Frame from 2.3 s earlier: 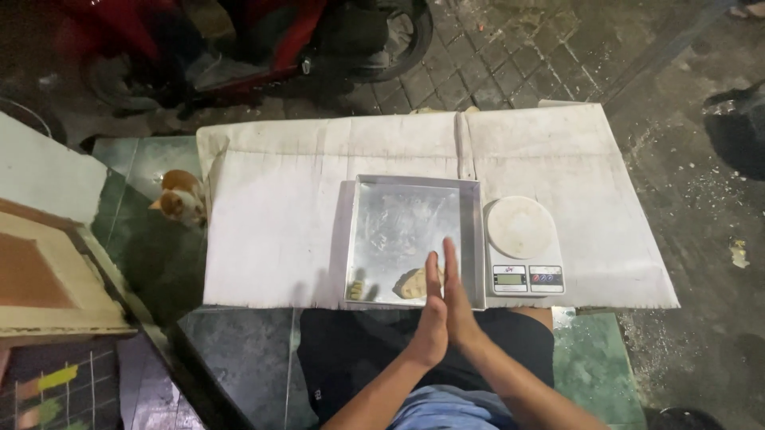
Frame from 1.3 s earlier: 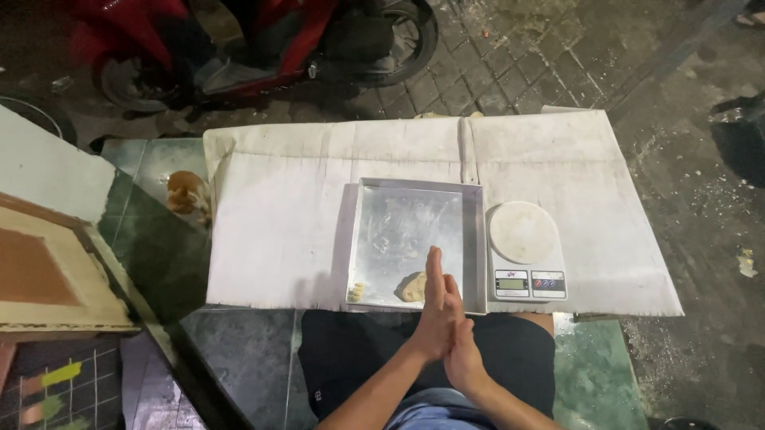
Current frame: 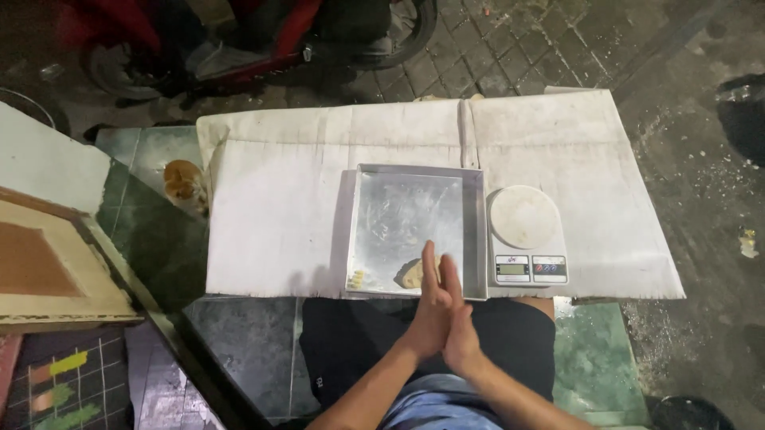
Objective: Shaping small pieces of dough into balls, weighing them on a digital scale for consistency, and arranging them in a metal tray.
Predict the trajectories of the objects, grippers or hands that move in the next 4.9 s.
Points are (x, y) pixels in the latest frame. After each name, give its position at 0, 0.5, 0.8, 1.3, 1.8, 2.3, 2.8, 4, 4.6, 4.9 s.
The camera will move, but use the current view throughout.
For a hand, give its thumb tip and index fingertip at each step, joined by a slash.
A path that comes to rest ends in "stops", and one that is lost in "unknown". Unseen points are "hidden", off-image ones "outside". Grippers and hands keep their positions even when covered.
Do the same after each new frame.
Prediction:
large lump of dough: (412, 275) (412, 275) (412, 275) (412, 275) (412, 275) (412, 275) (412, 275) (401, 267) (437, 265) (439, 269)
small dough piece: hidden hidden hidden hidden (429, 285) (442, 275) (377, 266) (360, 271) stops
left hand: (442, 293)/(428, 245) (443, 301)/(437, 250) (446, 289)/(433, 244) (417, 272)/(438, 241) (396, 248)/(445, 246) (444, 275)/(437, 261) (431, 324)/(433, 317) (425, 314)/(421, 302) (431, 283)/(440, 261) (431, 284)/(439, 262)
right hand: (465, 304)/(446, 263) (467, 295)/(457, 249) (465, 303)/(461, 252) (460, 287)/(462, 236) (434, 295)/(430, 274) (446, 283)/(442, 275) (384, 272)/(382, 267) (426, 257)/(423, 246) (453, 271)/(448, 261) (454, 275)/(447, 265)

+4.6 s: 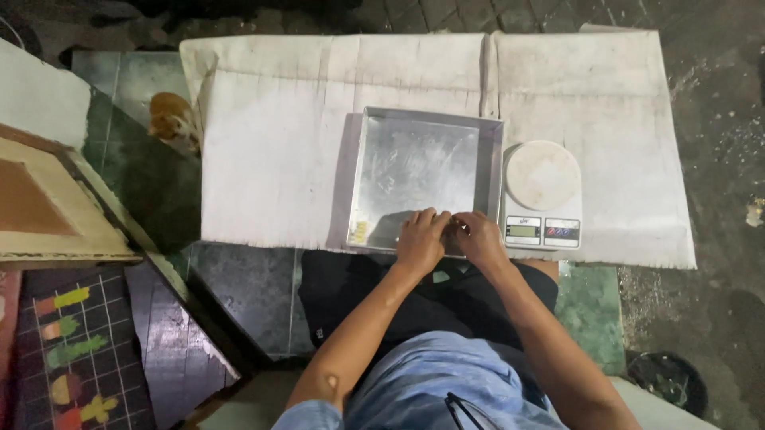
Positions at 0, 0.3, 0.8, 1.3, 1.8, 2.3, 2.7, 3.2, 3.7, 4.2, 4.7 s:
small dough piece: hidden hidden hidden hidden hidden hidden (459, 234) (495, 218) (507, 204) (518, 191) (529, 177)
left hand: (436, 240)/(447, 217) (435, 241)/(446, 218) (439, 239)/(446, 217) (440, 238)/(444, 217) (439, 238)/(443, 216) (438, 236)/(443, 215) (437, 236)/(442, 216) (449, 235)/(442, 211) (449, 254)/(438, 230) stops
right hand: (459, 229)/(454, 218) (460, 233)/(454, 222) (463, 234)/(458, 226) (460, 235)/(460, 229) (456, 234)/(457, 230) (457, 228)/(459, 227) (463, 226)/(465, 222) (504, 209)/(502, 204) (556, 184)/(551, 188) (557, 176)/(548, 183) (542, 179)/(550, 170)

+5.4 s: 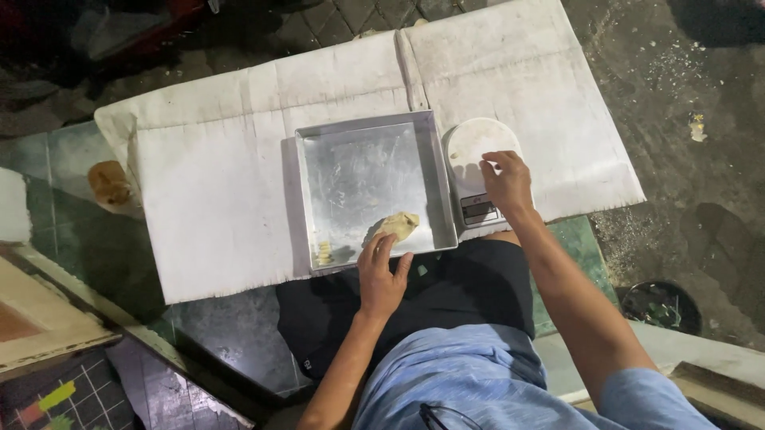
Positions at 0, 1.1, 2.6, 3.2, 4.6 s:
left hand: (410, 253)/(395, 233) (406, 255)/(395, 238) (387, 272)/(394, 226) (381, 260)/(371, 210) (407, 275)/(406, 204)
right hand: (484, 164)/(484, 157) (455, 164)/(447, 156) (392, 260)/(403, 196) (403, 272)/(397, 227) (424, 263)/(401, 220)

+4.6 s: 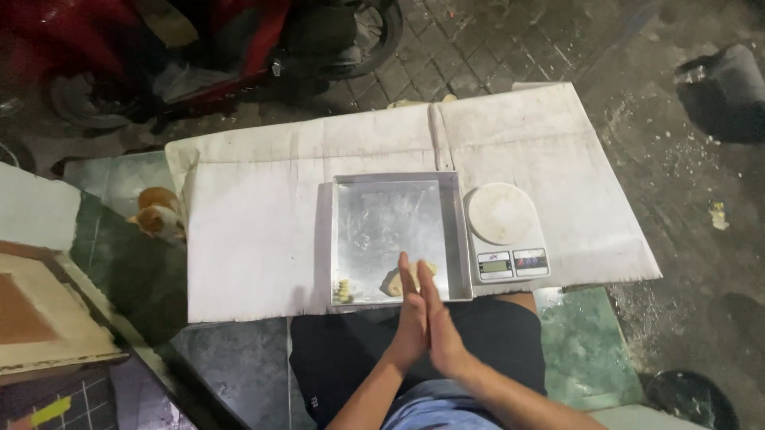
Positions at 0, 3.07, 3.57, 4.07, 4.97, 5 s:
left hand: (430, 311)/(432, 249) (428, 311)/(415, 258) (421, 311)/(414, 259) (423, 312)/(423, 267) (403, 322)/(409, 264) (399, 321)/(406, 263)
right hand: (443, 307)/(424, 266) (446, 317)/(435, 278) (453, 310)/(444, 266) (454, 296)/(448, 252) (434, 305)/(439, 258) (427, 308)/(439, 261)

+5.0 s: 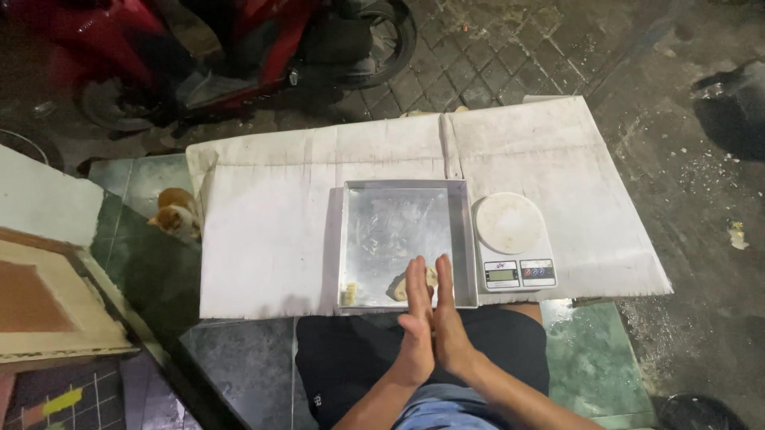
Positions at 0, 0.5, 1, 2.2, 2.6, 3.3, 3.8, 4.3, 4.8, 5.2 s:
small dough piece: hidden hidden hidden hidden (409, 295) (431, 285) stops
left hand: (403, 319)/(412, 264) (404, 308)/(404, 259) (411, 305)/(408, 258) (391, 285)/(417, 258) (384, 273)/(421, 264) (432, 285)/(436, 280) (434, 293)/(428, 274) (435, 292)/(430, 278) (436, 292)/(430, 281) (430, 293)/(430, 281)
right hand: (432, 308)/(444, 263) (416, 315)/(429, 271) (437, 306)/(435, 260) (423, 293)/(432, 247) (416, 315)/(406, 296) (435, 293)/(434, 287) (436, 297)/(427, 287) (437, 299)/(428, 287) stops

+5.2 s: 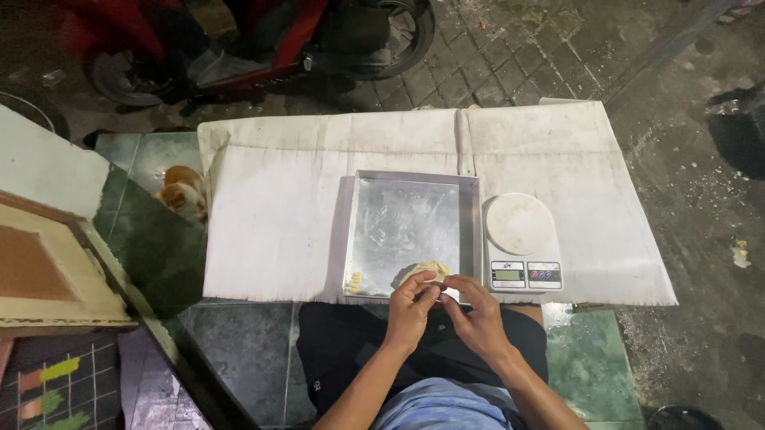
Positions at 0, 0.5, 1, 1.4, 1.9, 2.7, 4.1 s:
small dough piece: (436, 283) hidden hidden hidden hidden hidden (410, 287)
left hand: (438, 289)/(438, 276) (456, 305)/(461, 288) (450, 302)/(453, 285) (451, 296)/(453, 277) (438, 291)/(442, 250) (405, 268)/(443, 257) (388, 274)/(413, 276)
right hand: (444, 297)/(442, 281) (461, 248)/(447, 244) (458, 254)/(438, 252) (455, 261)/(442, 253) (448, 260)/(455, 240) (450, 254)/(462, 221) (411, 306)/(413, 299)

